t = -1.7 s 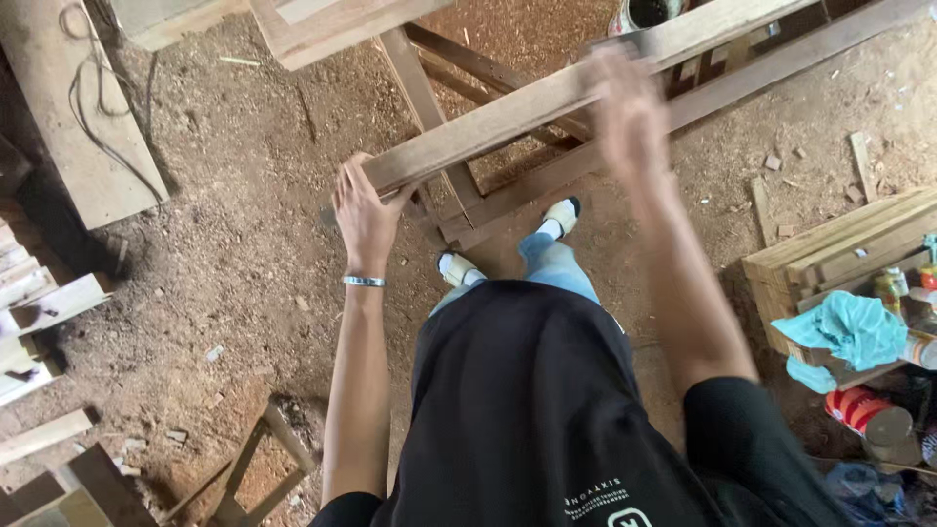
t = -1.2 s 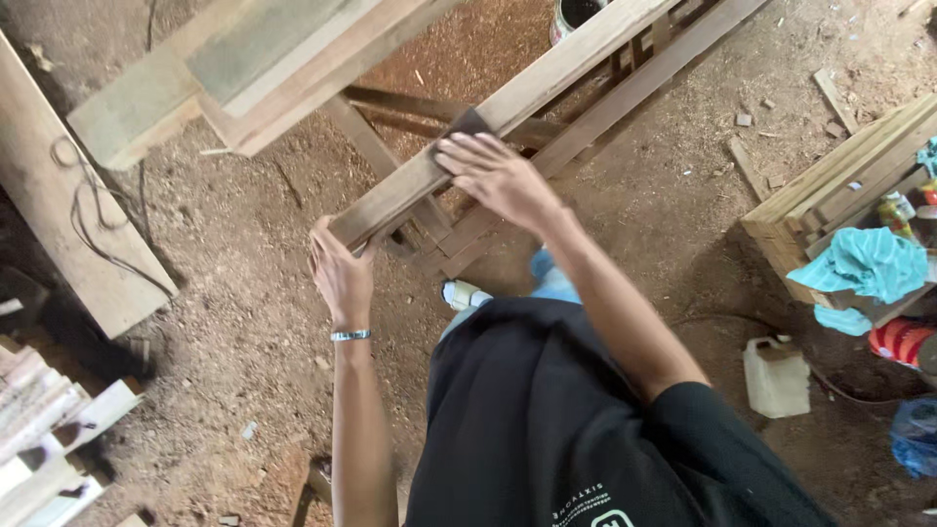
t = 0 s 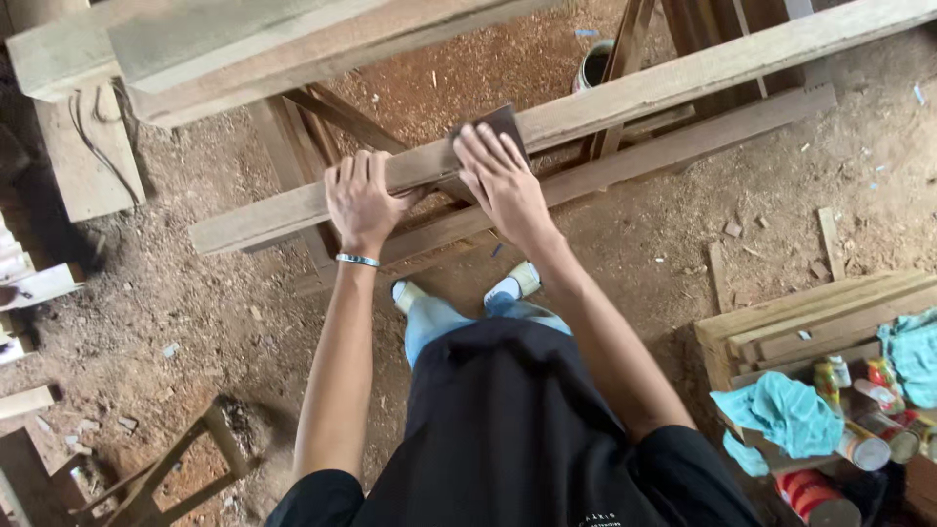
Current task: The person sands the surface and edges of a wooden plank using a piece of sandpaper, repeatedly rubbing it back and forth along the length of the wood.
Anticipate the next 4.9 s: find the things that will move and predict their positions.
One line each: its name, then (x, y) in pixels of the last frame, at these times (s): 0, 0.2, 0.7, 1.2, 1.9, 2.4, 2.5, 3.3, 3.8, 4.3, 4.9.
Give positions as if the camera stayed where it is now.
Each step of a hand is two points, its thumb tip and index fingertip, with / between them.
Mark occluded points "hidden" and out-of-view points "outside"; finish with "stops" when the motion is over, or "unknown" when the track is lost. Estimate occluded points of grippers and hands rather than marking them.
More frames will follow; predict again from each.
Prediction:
dark piece of sandpaper: (489, 139) (584, 96) (554, 122) (534, 101) (567, 104) (697, 27) (629, 60) (590, 90) (693, 55) (679, 95) (728, 81)
left hand: (435, 188)/(380, 158) (426, 185)/(369, 163) (432, 193)/(376, 166) (426, 195)/(380, 161) (525, 163)/(485, 93) (546, 151)/(480, 136) (545, 153)/(478, 139) (511, 162)/(487, 120) (509, 170)/(480, 130) (506, 163)/(474, 124) (512, 166)/(477, 132)
right hand: (473, 167)/(464, 138) (568, 122)/(555, 92) (551, 154)/(538, 130) (521, 130)/(528, 91) (549, 135)/(545, 96) (670, 50)/(664, 37) (600, 96)/(603, 59) (574, 113)/(566, 84) (670, 76)/(673, 59) (661, 127)/(647, 85) (697, 106)/(683, 84)

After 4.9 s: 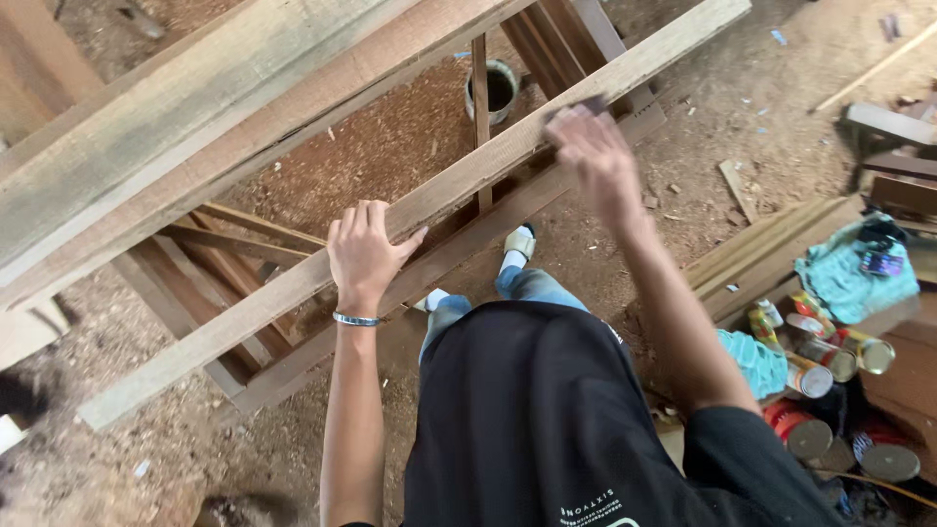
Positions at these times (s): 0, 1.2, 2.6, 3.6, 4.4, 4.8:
dark piece of sandpaper: (578, 120) (543, 133) (514, 129) (656, 85) (704, 60) (637, 113)
left hand: (423, 231)/(383, 209) (423, 242)/(376, 228) (397, 248)/(351, 236) (403, 258)/(350, 247) (394, 260)/(339, 251) (391, 256)/(336, 242)
right hand: (561, 145)/(545, 129) (540, 148)/(516, 142) (511, 155)/(492, 129) (635, 98)/(625, 89) (678, 69)/(674, 52) (624, 124)/(619, 108)

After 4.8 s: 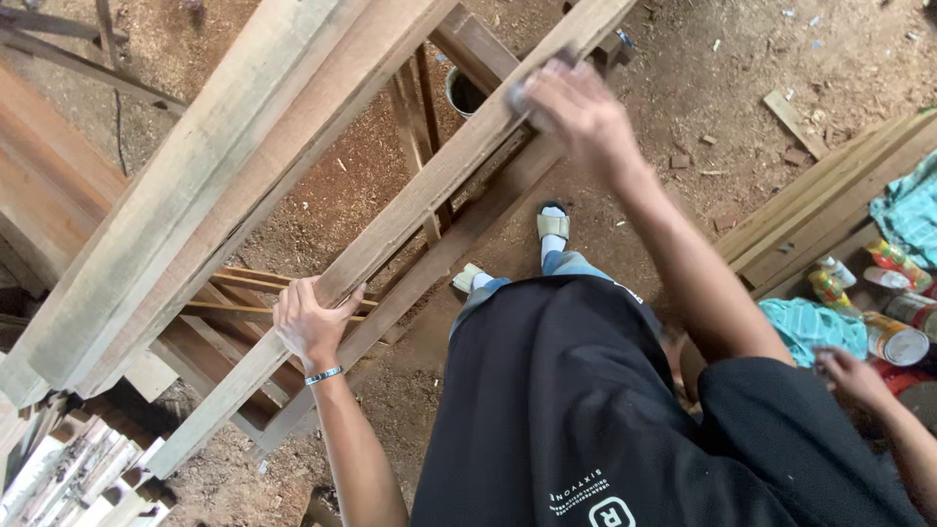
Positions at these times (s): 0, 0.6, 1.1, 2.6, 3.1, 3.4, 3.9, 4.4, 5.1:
dark piece of sandpaper: (543, 85) (548, 103) (480, 142) (434, 214) (419, 208) (451, 206) (439, 216) (443, 203) (386, 274)
left hand: (365, 284)/(317, 284) (333, 273)/(323, 280) (361, 239)/(367, 245) (466, 221)/(436, 204) (456, 196)/(427, 188) (477, 213)/(455, 196) (460, 222)/(443, 205) (470, 205)/(447, 189) (409, 257)/(380, 255)
right hand: (532, 101)/(522, 85) (545, 107)/(522, 93) (499, 156)/(470, 145) (471, 150)/(445, 141) (473, 123)/(462, 121) (484, 75)/(479, 77) (489, 86)/(488, 93) (485, 86)/(493, 89) (466, 89)/(461, 97)

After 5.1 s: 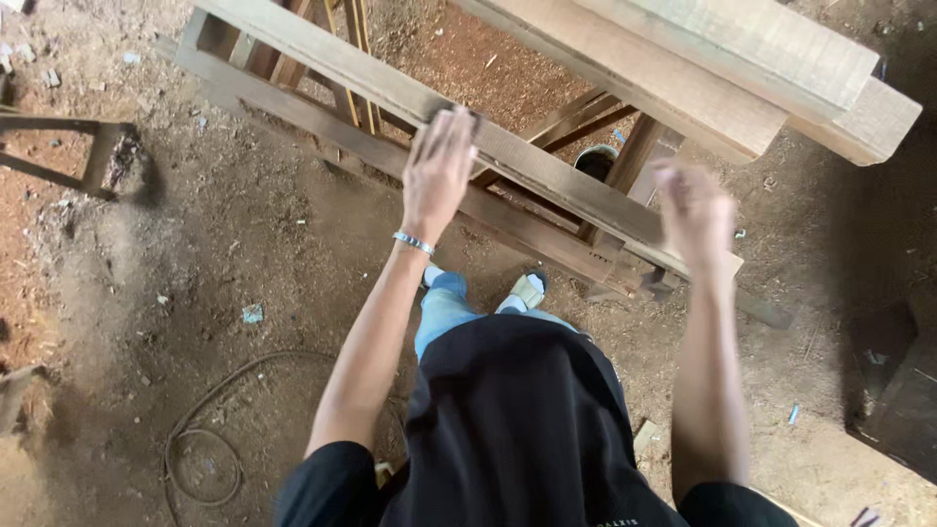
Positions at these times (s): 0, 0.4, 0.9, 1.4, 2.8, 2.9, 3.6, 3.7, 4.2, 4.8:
dark piece of sandpaper: (454, 126) (501, 148) (519, 152) (539, 176) (498, 142) (469, 137) (565, 162) (564, 172) (549, 172) (538, 179)
left hand: (478, 148)/(473, 114) (512, 174)/(515, 141) (530, 187)/(529, 151) (558, 203)/(559, 169) (520, 160)/(505, 127) (502, 150)/(481, 119) (580, 192)/(573, 156) (577, 204)/(577, 167) (565, 189)/(558, 154) (552, 200)/(546, 165)
right hand: (670, 173)/(659, 168) (633, 174)/(637, 178) (637, 175)/(647, 191) (645, 184)/(651, 185) (598, 219)/(589, 152) (596, 220)/(588, 152) (599, 205)/(589, 146) (600, 208)/(585, 146) (591, 206)/(584, 146) (592, 213)/(586, 146)

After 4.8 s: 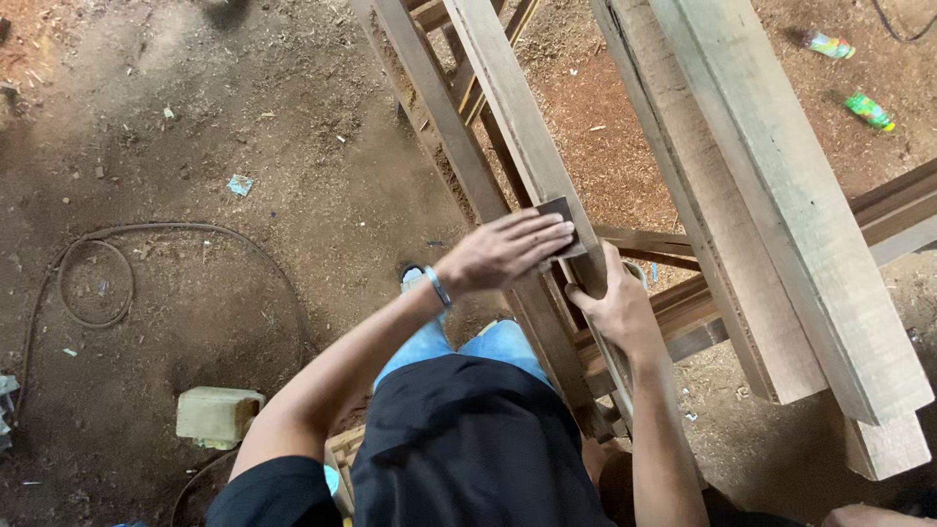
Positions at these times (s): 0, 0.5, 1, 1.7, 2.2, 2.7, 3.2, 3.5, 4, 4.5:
dark piece of sandpaper: (553, 231) (566, 227) (546, 156) (565, 210) (533, 142) (508, 97) (525, 99) (567, 200) outside (475, 31)
left hand: (550, 256)/(568, 225) (560, 259)/(576, 226) (553, 194)/(558, 157) (554, 237)/(573, 203) (541, 185)/(552, 154) (524, 133)/(529, 111) (539, 146)/(545, 107) (560, 230)/(582, 197) (493, 35)/outside (467, 60)/(489, 28)
right hand: (570, 291)/(605, 237) (569, 292)/(600, 241) (567, 286)/(595, 243) (565, 279)/(600, 227) (564, 281)/(609, 228) (564, 281)/(598, 226) (571, 276)/(609, 221) (572, 273)/(607, 217) (565, 243)/(597, 224) (536, 175)/(566, 181)

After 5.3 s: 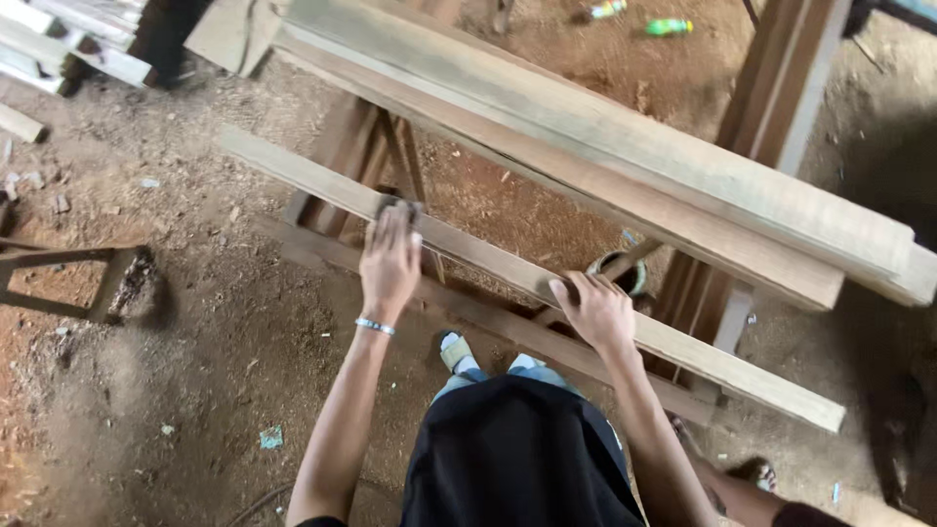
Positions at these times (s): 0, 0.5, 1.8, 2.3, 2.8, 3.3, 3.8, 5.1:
dark piece of sandpaper: (395, 214) (483, 269) (524, 271) (527, 288) (517, 317) (651, 322) (686, 356) (798, 446)
left hand: (423, 243)/(416, 215) (490, 290)/(487, 262) (532, 295)/(529, 272) (506, 278)/(507, 283) (517, 311)/(509, 298) (533, 300)/(545, 249) (544, 317)/(556, 264) (676, 399)/(671, 344)
right hand: (554, 287)/(570, 277) (573, 298)/(583, 285) (582, 315)/(596, 277) (546, 304)/(551, 298) (521, 328)/(515, 319) (626, 317)/(643, 294) (658, 372)/(679, 342) (769, 442)/(800, 423)

